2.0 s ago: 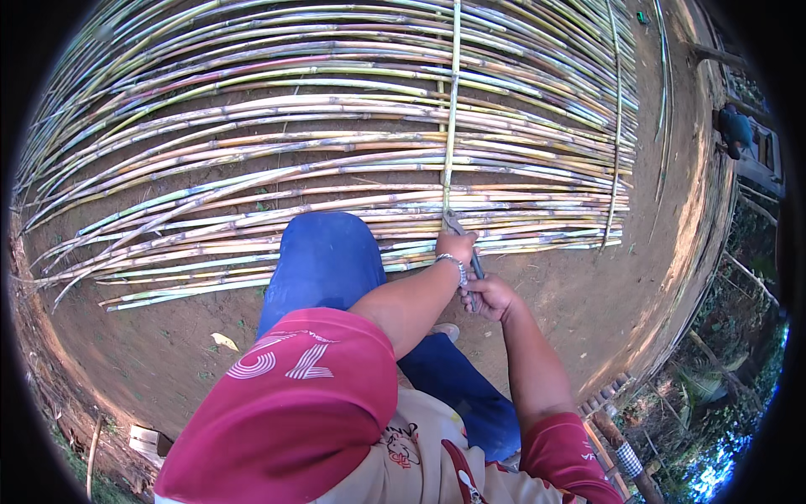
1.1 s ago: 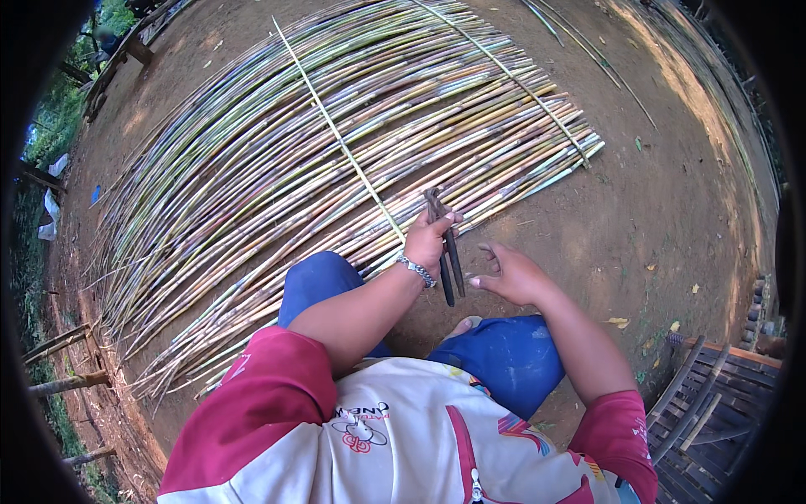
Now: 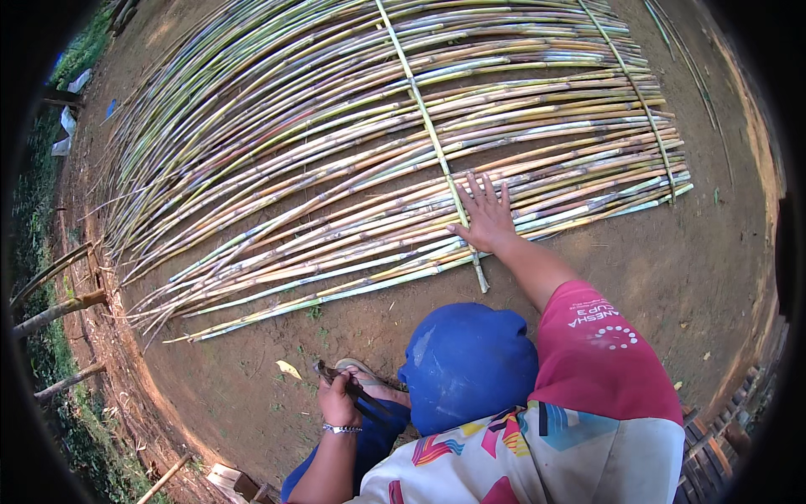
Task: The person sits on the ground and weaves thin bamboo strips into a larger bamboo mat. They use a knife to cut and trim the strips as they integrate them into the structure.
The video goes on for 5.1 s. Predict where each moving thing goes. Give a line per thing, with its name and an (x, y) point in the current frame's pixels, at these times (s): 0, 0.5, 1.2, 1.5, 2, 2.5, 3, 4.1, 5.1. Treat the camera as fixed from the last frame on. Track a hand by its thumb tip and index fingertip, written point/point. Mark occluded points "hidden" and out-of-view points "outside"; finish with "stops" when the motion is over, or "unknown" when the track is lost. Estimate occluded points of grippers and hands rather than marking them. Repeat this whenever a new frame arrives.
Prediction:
metal pincers with dark handles: (354, 392) (346, 392) (338, 369) (339, 367) (346, 363) (351, 354) (358, 373) (286, 335) (488, 180)
left hand: (345, 372)/(346, 370) (336, 371)/(336, 368) (337, 351)/(334, 348) (339, 350)/(334, 346) (351, 341)/(348, 340) (357, 341)/(354, 326) (353, 353)/(350, 356) (241, 333)/(260, 311) (275, 346)/(287, 335)
right hand: (450, 222)/(460, 183) (456, 205)/(475, 173) (472, 267)/(480, 258) (475, 268)/(481, 261) (490, 239)/(507, 237) (472, 237)/(488, 204) (456, 185)/(466, 171) (336, 366)/(318, 330) (485, 209)/(489, 196)

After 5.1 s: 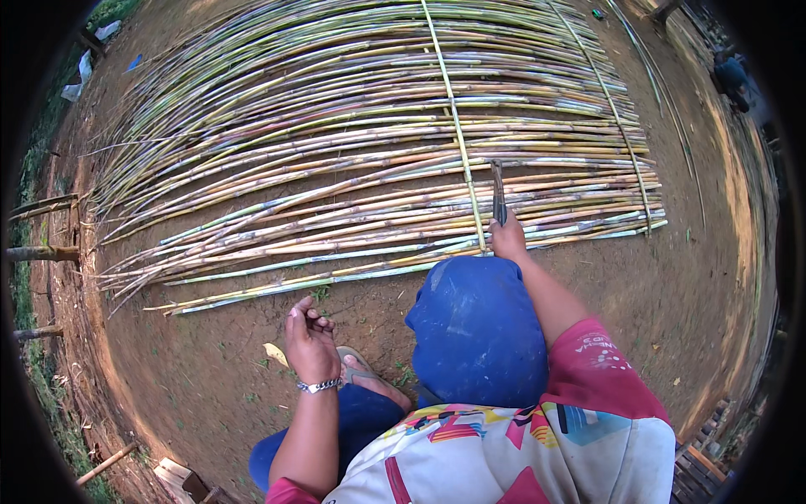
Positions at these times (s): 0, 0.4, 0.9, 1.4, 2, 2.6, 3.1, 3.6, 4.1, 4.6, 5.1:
metal pincers with dark handles: (499, 197) (498, 186) (486, 193) (480, 206) (529, 320) (567, 354) (501, 262) (495, 337) (525, 286) (525, 321) (498, 302)
short piece of thin tie wire: (322, 320) (328, 311) (347, 309) (357, 303) hidden hidden hidden hidden hidden hidden hidden
left hand: (294, 309)/(307, 300) (300, 302)/(314, 293) (311, 302)/(326, 294) (318, 296)/(333, 289) (307, 315)/(324, 303) (484, 354)/(512, 332) (487, 211)/(535, 236) (519, 334)/(527, 384) (517, 270)/(531, 269) (526, 315)/(539, 315) (501, 292)/(510, 295)
right hand: (494, 221)/(498, 212) (491, 213)/(498, 204) (479, 218)/(480, 214) (478, 229)/(481, 230) (532, 347)/(542, 341) (578, 453)/(595, 368) (558, 214)/(550, 194) (538, 292)/(550, 309) (508, 195)/(505, 180) (467, 205)/(476, 170) (474, 199)/(478, 167)

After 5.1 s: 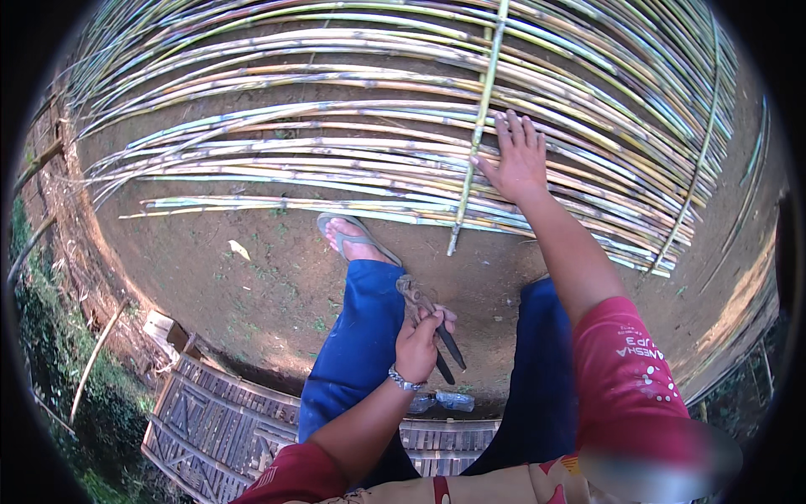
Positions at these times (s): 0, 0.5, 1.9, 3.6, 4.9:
metal pincers with dark handles: (429, 321) (295, 137) (429, 136) (430, 115) (432, 110)
left hand: (437, 313)/(445, 318) (278, 118)/(285, 121) (413, 157)/(421, 124) (409, 133)/(420, 98) (406, 132)/(419, 92)
right hand: (474, 158)/(501, 116) (472, 161)/(496, 111) (469, 169)/(496, 115) (469, 140)/(498, 95) (485, 130)/(500, 97)

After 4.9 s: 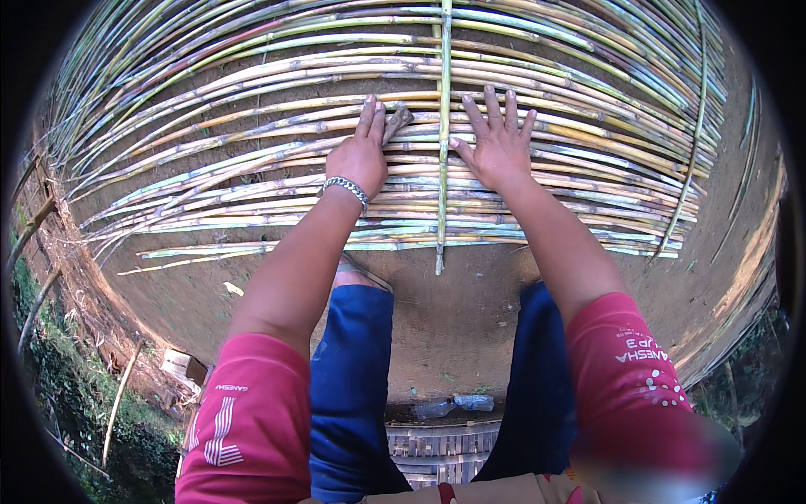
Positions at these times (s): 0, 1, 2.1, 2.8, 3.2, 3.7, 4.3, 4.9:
metal pincers with dark handles: (393, 126) (389, 122) (385, 127) (384, 125) (389, 120) (386, 119) (389, 125) (373, 53)
left hand: (370, 154)/(376, 108) (364, 149)/(372, 104) (352, 154)/(367, 103) (359, 153)/(374, 104) (359, 150)/(373, 103) (355, 149)/(368, 99) (359, 158)/(373, 111) (341, 84)/(361, 41)
right hand: (455, 137)/(466, 97) (454, 106)/(461, 70) (449, 118)/(452, 80) (464, 85)/(489, 53) (471, 86)/(493, 53) (467, 81)/(490, 50) (469, 93)/(490, 60) (462, 89)/(473, 53)

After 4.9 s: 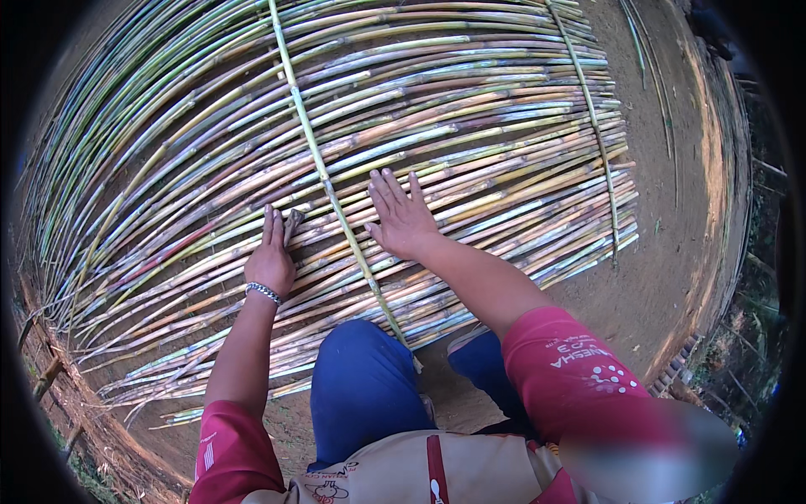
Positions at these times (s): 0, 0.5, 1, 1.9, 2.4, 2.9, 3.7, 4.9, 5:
metal pincers with dark handles: (291, 227) (298, 248) (296, 252) (293, 250) (307, 281) (335, 259) (410, 252) stops
short piece of thin tie wire: hidden hidden hidden hidden (358, 271) (381, 261) (415, 247) (406, 310) (401, 309)
left hand: (280, 255)/(280, 213) (277, 273)/(280, 232) (287, 275)/(287, 232) (289, 277)/(288, 231) (330, 287)/(343, 277) (333, 227)/(358, 217) (393, 248)/(385, 231) (387, 323)/(386, 316) (384, 320)/(385, 313)
right hand: (371, 224)/(368, 186) (352, 230)/(350, 191) (361, 224)/(362, 189) (329, 223)/(341, 180) (375, 275)/(369, 255) (350, 308)/(362, 264) (428, 258)/(425, 233) (431, 317)/(425, 313) (425, 316)/(424, 310)

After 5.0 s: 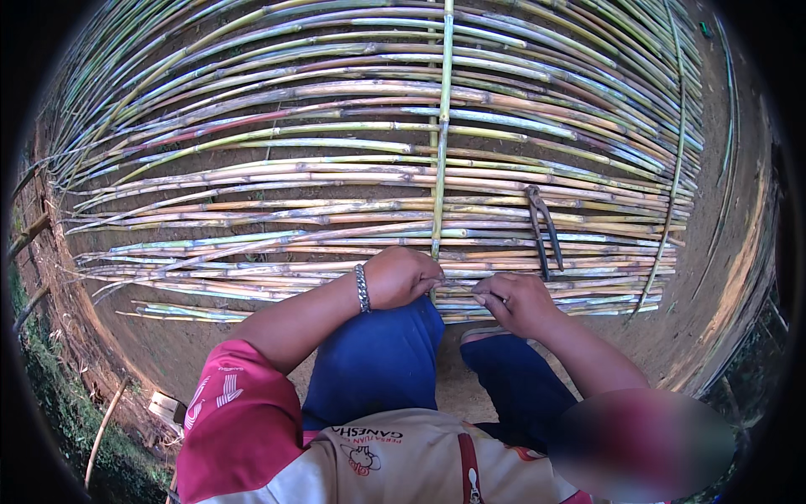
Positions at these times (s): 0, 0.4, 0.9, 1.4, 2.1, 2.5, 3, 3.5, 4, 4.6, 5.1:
short piece of thin tie wire: (458, 283) (468, 170) (450, 155) (451, 149) (441, 142) (435, 147) (429, 144) (428, 153) (429, 144) (435, 144) (442, 152)
left hand: (436, 287)/(438, 281) (420, 162)/(419, 146) (418, 145)/(418, 140) (420, 146)/(416, 139) (415, 140)/(411, 136) (413, 143)/(411, 138) (416, 148)/(409, 136) (419, 154)/(415, 150) (420, 148)/(416, 149) stops
right hand: (481, 300)/(480, 293) (513, 178)/(514, 176) (476, 156)/(476, 154) (478, 155)/(470, 148) (462, 140)/(463, 142) (455, 143)/(455, 144) (449, 149)/(446, 138) (442, 161)/(441, 144) (436, 154)/(433, 146) (458, 159)/(449, 142) (480, 169)/(474, 162)

